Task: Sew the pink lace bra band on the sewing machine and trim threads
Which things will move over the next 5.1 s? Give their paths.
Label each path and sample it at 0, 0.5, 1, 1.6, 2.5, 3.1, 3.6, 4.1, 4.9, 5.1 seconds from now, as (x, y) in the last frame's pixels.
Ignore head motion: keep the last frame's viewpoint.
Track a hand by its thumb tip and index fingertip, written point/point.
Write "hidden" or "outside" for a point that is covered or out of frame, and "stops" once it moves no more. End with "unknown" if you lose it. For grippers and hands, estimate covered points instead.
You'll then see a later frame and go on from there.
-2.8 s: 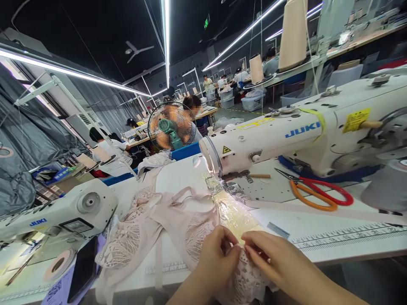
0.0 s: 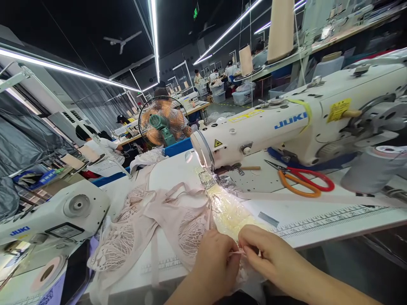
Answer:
pink lace bra: (245, 275) hidden hidden (245, 271) (225, 236) stops
right hand: (246, 246)/(253, 258) (242, 263)/(253, 276) (255, 250)/(248, 241) (244, 240)/(256, 255) (227, 208)/(228, 211) (229, 205)/(227, 209) (227, 207)/(224, 210) (227, 206)/(225, 210) (227, 203)/(230, 210) (228, 204)/(226, 207)

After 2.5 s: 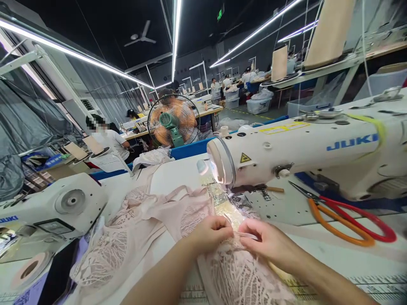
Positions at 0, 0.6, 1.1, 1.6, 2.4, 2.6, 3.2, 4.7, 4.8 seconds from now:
pink lace bra: (237, 275) (233, 268) (230, 269) (231, 269) (235, 273) (233, 272) (235, 270) (227, 267) (227, 266)
left hand: (231, 234)/(228, 238) (235, 235)/(232, 236) (237, 240)/(234, 239) (235, 241)/(235, 239) (236, 245)/(234, 243) (236, 244)/(234, 243) (234, 249)/(234, 247) (234, 236)/(231, 229) (232, 235)/(229, 226)
right hand: (242, 238)/(243, 241) (244, 233)/(240, 236) (242, 235)/(237, 238) (242, 235)/(239, 238) (242, 231)/(245, 240) (244, 232)/(241, 235) (243, 237)/(237, 236) (243, 240)/(235, 244) (243, 241)/(236, 243)

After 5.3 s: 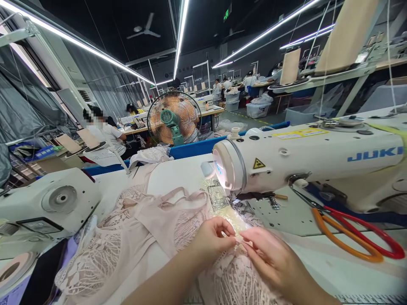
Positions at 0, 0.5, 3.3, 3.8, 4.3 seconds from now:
pink lace bra: (232, 278) (238, 282) (242, 281) (245, 278) (245, 276)
red and orange handled scissors: (340, 225) (340, 225) (295, 272) (344, 235) (331, 224)
left hand: (240, 244)/(234, 235) (240, 245)/(241, 243) (234, 246)/(235, 244) stops
right hand: (249, 244)/(239, 237) (249, 240)/(247, 247) (292, 283)/(289, 269) (331, 234)/(350, 248) (266, 230)/(258, 226)

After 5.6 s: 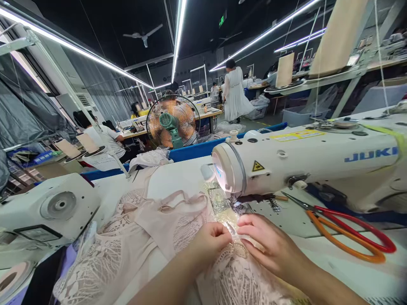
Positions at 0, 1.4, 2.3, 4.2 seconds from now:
left hand: (231, 240)/(228, 244) (236, 249)/(234, 247) (233, 245)/(233, 249) (230, 254)/(228, 254)
right hand: (247, 237)/(238, 236) (245, 240)/(243, 247) (242, 243)/(248, 253) (259, 247)/(253, 257)

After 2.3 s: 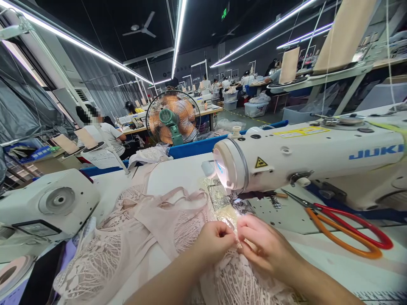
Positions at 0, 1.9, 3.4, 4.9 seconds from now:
left hand: (233, 241)/(232, 245) (229, 250)/(227, 250) (236, 251)/(232, 243) (230, 240)/(229, 239)
right hand: (242, 239)/(247, 249) (258, 243)/(253, 253) (241, 240)/(241, 248) (241, 243)/(245, 255)

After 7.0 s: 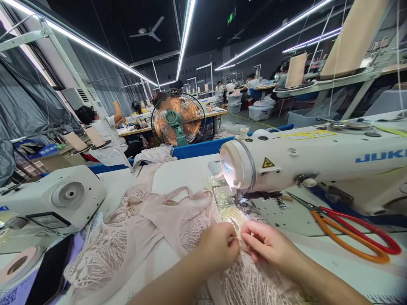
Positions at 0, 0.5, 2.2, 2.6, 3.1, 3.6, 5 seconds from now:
pink lace bra: (245, 280) (245, 280) (238, 287) (242, 290) (245, 290) (243, 291) (238, 283)
left hand: (234, 242)/(231, 245) (238, 244)/(237, 246) (238, 261)/(238, 257) (243, 256)/(241, 251) (229, 243)/(231, 248) (232, 246)/(234, 250) (241, 248)/(243, 251)
right hand: (239, 234)/(247, 246) (240, 233)/(248, 247) (307, 251)/(316, 262) (240, 249)/(244, 253) (257, 256)/(272, 271) (245, 248)/(254, 263) (249, 246)/(249, 255)

